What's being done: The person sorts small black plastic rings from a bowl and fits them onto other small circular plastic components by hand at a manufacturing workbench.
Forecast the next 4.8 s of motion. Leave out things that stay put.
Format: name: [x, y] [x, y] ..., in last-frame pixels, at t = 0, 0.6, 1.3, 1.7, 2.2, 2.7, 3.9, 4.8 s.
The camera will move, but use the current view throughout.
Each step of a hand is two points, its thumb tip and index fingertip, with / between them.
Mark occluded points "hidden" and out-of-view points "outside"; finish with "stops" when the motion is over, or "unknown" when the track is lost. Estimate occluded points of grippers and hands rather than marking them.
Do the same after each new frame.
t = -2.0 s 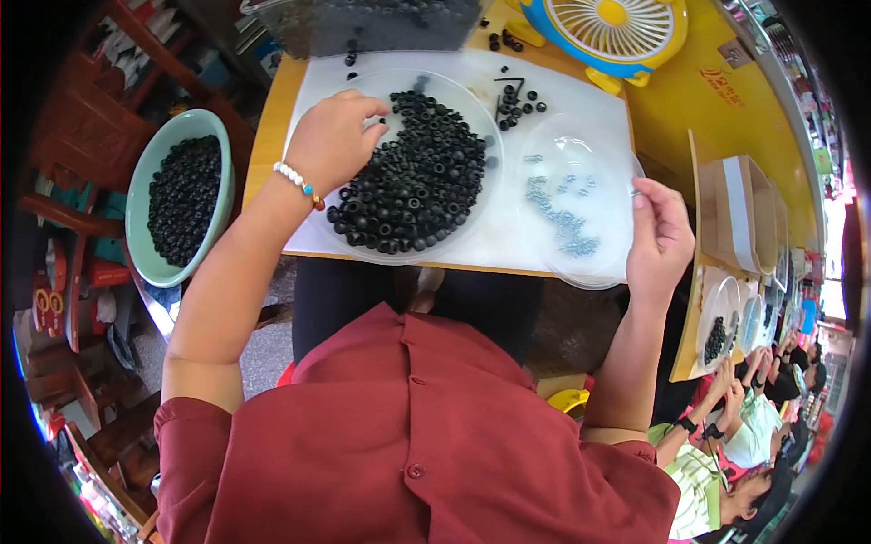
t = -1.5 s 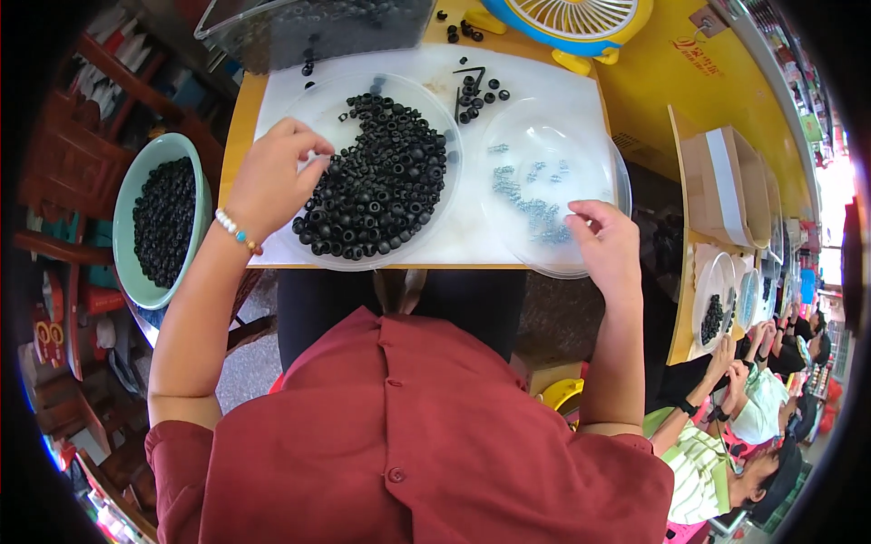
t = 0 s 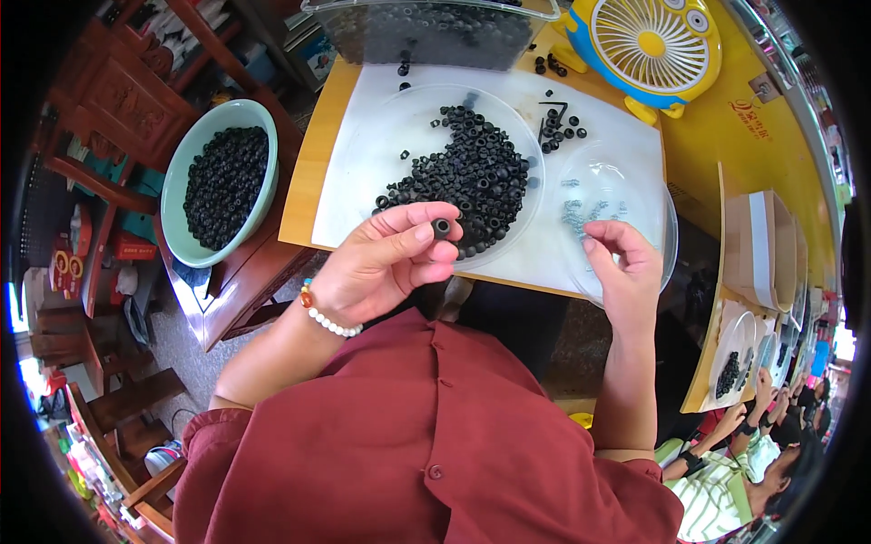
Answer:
round black plastic bead: [441, 227] [461, 268] [428, 282] [376, 259] [411, 253] [445, 273] [455, 286] [449, 327]
small black plastic ring insert: hidden hidden hidden hidden [449, 226] [469, 271] [463, 296] hidden
left hand: [423, 222]/[451, 209] [443, 266]/[460, 248] [410, 272]/[435, 259] [360, 248]/[385, 242] [391, 242]/[420, 231] [422, 253]/[452, 253] [442, 285]/[463, 270] [445, 339]/[457, 319]
right hand: [592, 242]/[595, 226] [485, 281]/[487, 268] [447, 285]/[452, 259] [423, 176]/[422, 171] [462, 228]/[454, 208] [483, 275]/[481, 255] [476, 299]/[471, 279] [469, 328]/[460, 328]

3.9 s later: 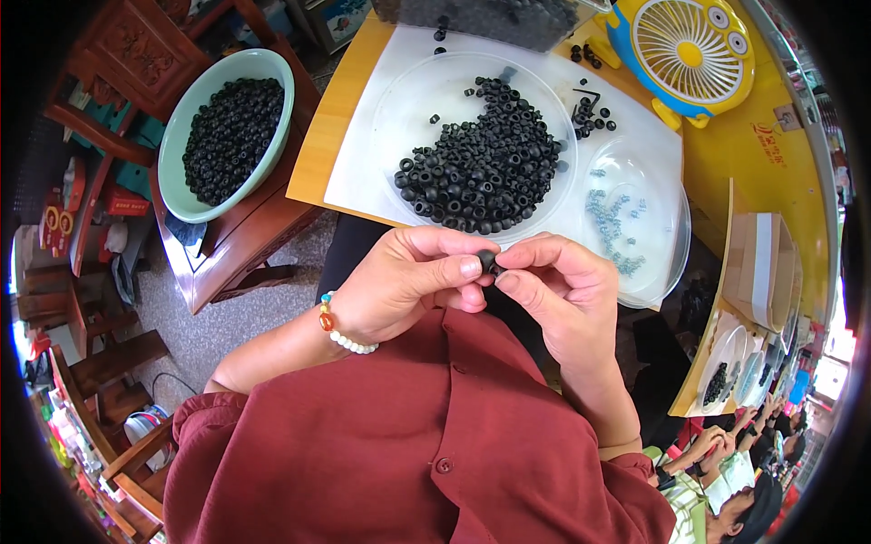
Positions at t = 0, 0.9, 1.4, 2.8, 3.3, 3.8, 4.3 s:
round black plastic bead: [486, 260] [477, 303] [475, 294] hidden hidden hidden hidden
round black plastic bead: hidden hidden hidden hidden hidden [492, 239] [499, 268]
small metal spring: hidden hidden hidden hidden [552, 247] [529, 265] [520, 273]
left hand: [473, 257]/[495, 244] [470, 315]/[488, 295] [470, 305]/[487, 286] [408, 151]/[417, 151] [406, 155]/[418, 152] [474, 234]/[494, 214] [490, 279]/[507, 243]
right hand: [510, 276]/[507, 254] [499, 306]/[487, 306] [492, 296]/[485, 310] [641, 233]/[640, 221] [572, 249]/[563, 228] [546, 268]/[541, 246] [538, 277]/[538, 257]

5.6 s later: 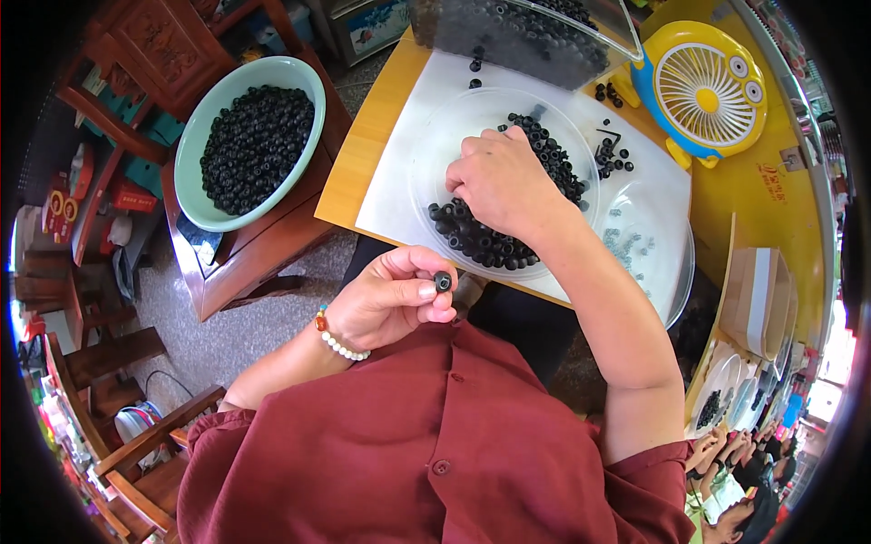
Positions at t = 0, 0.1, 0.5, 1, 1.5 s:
round black plastic bead: [442, 282] [446, 278] [454, 286] [454, 279] [498, 294]
left hand: [430, 283]/[442, 260] [434, 282]/[445, 258] [442, 286]/[455, 265] [442, 280]/[454, 258] [481, 292]/[502, 270]
right hand: [473, 183]/[467, 188] [476, 184]/[469, 190] [479, 186]/[469, 189] [486, 197]/[484, 183] [533, 306]/[534, 282]

